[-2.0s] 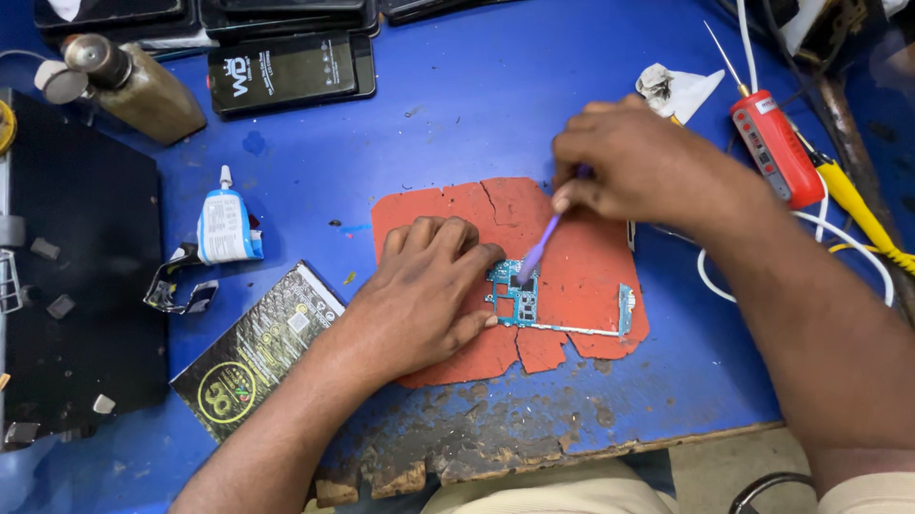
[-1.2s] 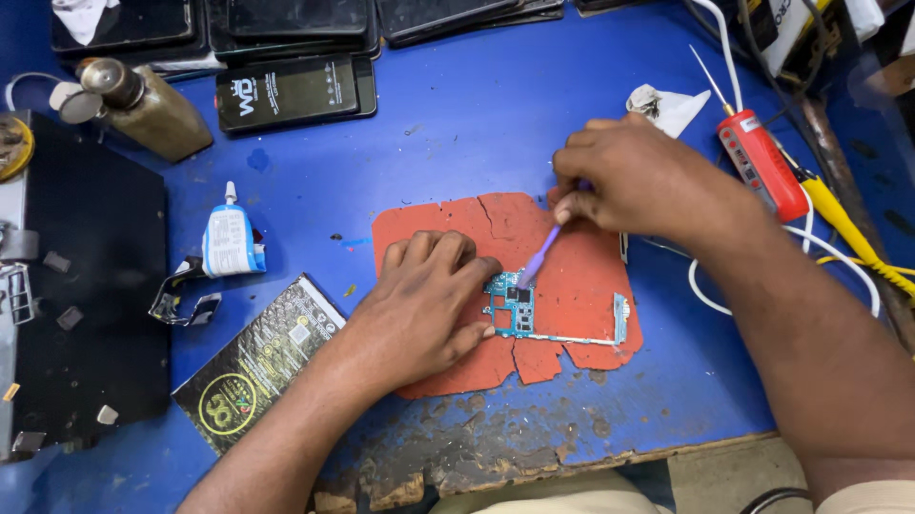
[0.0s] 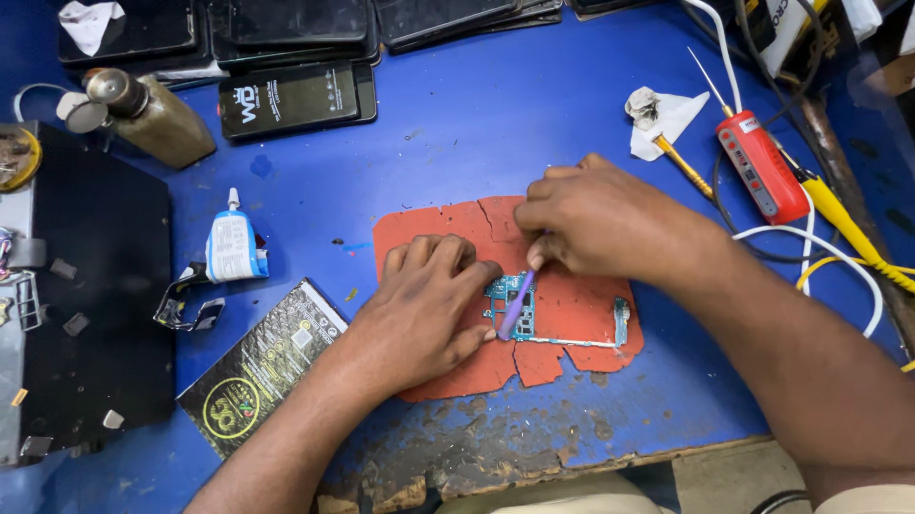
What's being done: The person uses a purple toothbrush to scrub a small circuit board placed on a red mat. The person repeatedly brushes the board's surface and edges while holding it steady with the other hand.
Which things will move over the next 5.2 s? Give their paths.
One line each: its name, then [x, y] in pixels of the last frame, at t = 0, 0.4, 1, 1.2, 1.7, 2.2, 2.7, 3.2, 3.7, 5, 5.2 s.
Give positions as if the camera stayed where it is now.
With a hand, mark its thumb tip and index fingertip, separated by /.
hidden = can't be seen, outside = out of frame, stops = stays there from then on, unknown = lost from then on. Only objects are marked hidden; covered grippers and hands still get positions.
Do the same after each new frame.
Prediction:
purple toothbrush: [525, 290] [524, 292] [550, 248] [534, 279] [551, 248] [529, 292] [561, 255] [552, 260] [534, 280] [540, 262] [554, 243]
right hand: [548, 242]/[551, 222] [552, 250]/[556, 226] [549, 236]/[554, 212] [549, 251]/[552, 226] [553, 244]/[554, 217] [553, 259]/[558, 220] [555, 250]/[555, 217] [565, 237]/[571, 213] [550, 245]/[553, 225] [555, 237]/[558, 217] [556, 235]/[556, 214]

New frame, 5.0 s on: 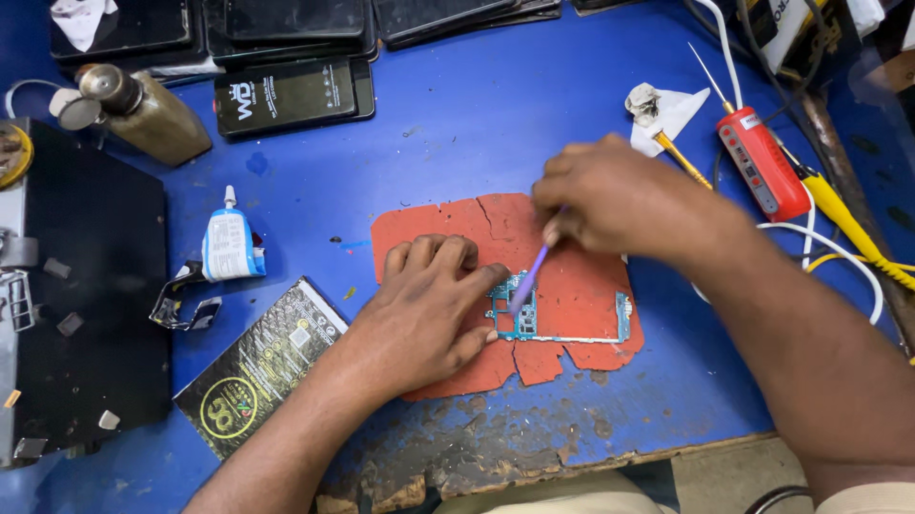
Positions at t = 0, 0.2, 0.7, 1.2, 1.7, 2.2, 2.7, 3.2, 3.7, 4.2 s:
purple toothbrush: [540, 260] [554, 241] [542, 255] [538, 270] [553, 239] [536, 257] [531, 257] [537, 263] stops
left hand: [482, 340]/[502, 271] [480, 340]/[501, 271] [481, 341]/[500, 272] [483, 342]/[501, 271] [484, 342]/[500, 272] [490, 343]/[497, 263] [492, 343]/[493, 271] [492, 341]/[491, 269] [500, 345]/[492, 268] [501, 345]/[493, 271]
right hand: [556, 235]/[558, 215] [556, 233]/[557, 212] [559, 236]/[554, 215] [558, 242]/[559, 218] [556, 234]/[555, 212] [555, 233]/[557, 209] [551, 240]/[565, 208] [554, 261]/[584, 231] [556, 264]/[586, 234] [549, 267]/[579, 237]

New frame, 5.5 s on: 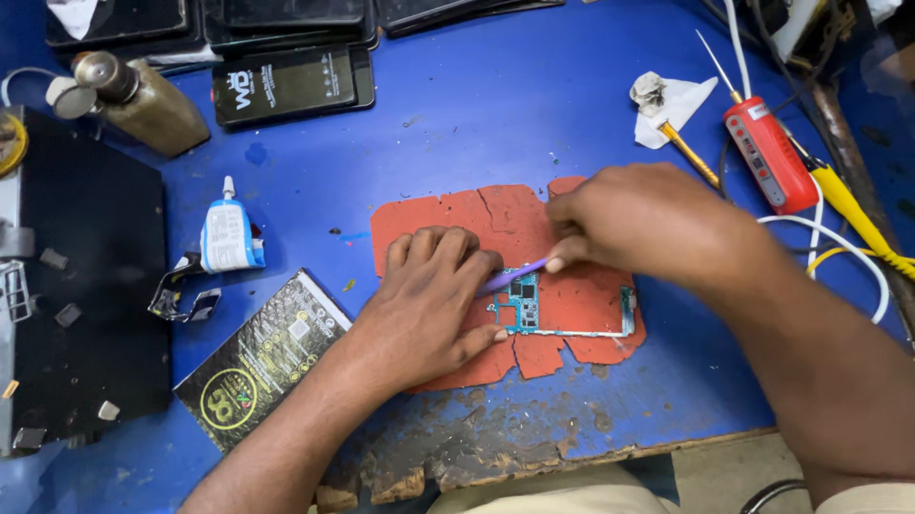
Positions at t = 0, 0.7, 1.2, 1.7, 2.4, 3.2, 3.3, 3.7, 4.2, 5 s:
purple toothbrush: [528, 268] [557, 229] [542, 258] [536, 273] [537, 273] [550, 246] [548, 248] [543, 255] [525, 294] [537, 270]
right hand: [554, 263]/[583, 232] [578, 217]/[591, 182] [542, 245]/[555, 211] [538, 256]/[551, 225] [547, 254]/[550, 227] [550, 242]/[551, 219] [551, 240]/[551, 216] [551, 238]/[552, 218] [552, 252]/[548, 231] [547, 249]/[549, 226]

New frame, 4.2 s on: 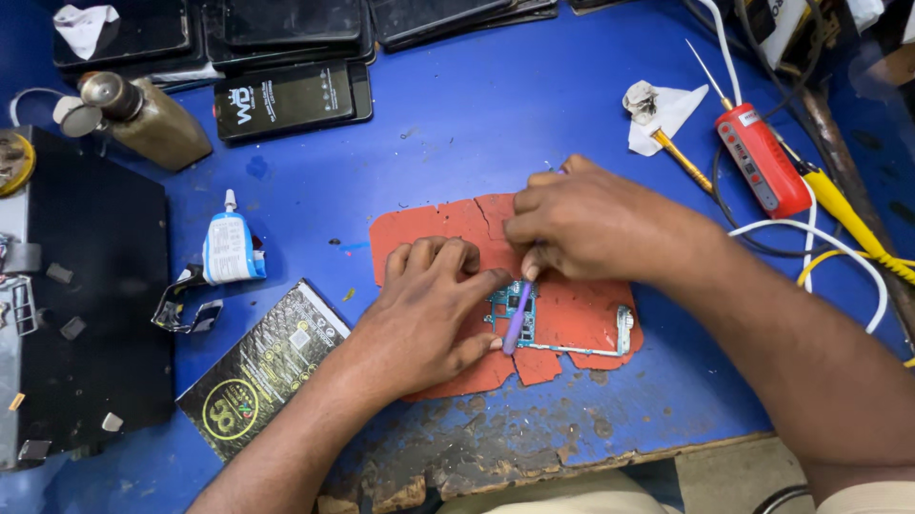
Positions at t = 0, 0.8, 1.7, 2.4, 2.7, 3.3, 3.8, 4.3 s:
purple toothbrush: [523, 300] [535, 276] [540, 262] [545, 252] [549, 248] [535, 276] [543, 259] [524, 313]
right hand: [549, 258]/[545, 237] [545, 255]/[546, 233] [550, 245]/[550, 225] [548, 239]/[547, 221] [548, 245]/[548, 226] [544, 251]/[542, 229] [550, 247]/[547, 228] [540, 265]/[539, 248]

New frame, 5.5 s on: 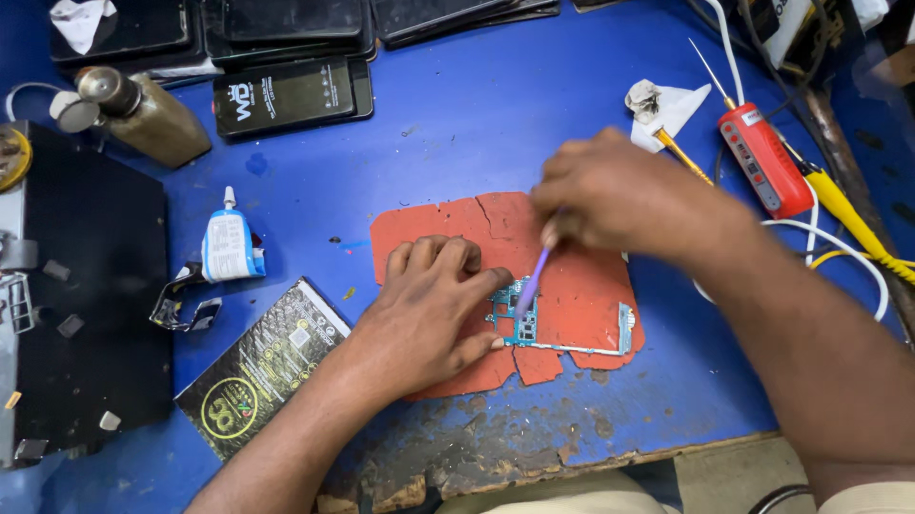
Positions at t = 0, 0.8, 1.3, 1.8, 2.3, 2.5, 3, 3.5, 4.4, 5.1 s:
purple toothbrush: [540, 264] [524, 268] [525, 254] [527, 252] [539, 245] [549, 240] [532, 275] [537, 275] [535, 271] [541, 259]
left hand: [498, 348]/[505, 279] [499, 348]/[498, 266] [497, 348]/[496, 261] [499, 350]/[495, 271] [498, 350]/[497, 275] [499, 349]/[497, 273] [496, 350]/[500, 274] stops
right hand: [550, 247]/[551, 228] [545, 233]/[551, 214] [534, 241]/[543, 218] [543, 231]/[555, 206] [554, 233]/[557, 208] [554, 239]/[559, 214] [551, 245]/[553, 221] [550, 254]/[553, 230] [554, 246]/[555, 223] [552, 245]/[552, 222]

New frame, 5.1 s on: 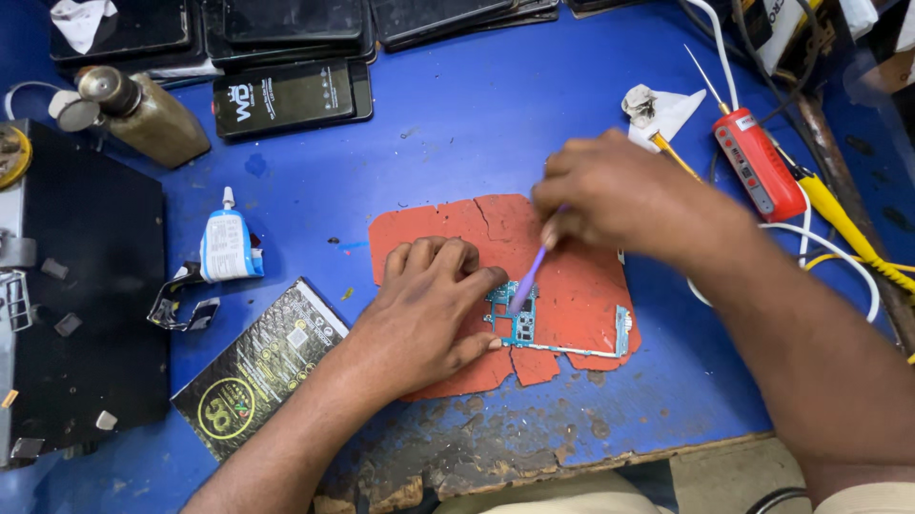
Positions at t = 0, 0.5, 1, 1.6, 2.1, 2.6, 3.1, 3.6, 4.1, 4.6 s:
purple toothbrush: [538, 261] [525, 296] [548, 250] [531, 285] [549, 248] [523, 295] [539, 268] [537, 265] [526, 298] [551, 258]

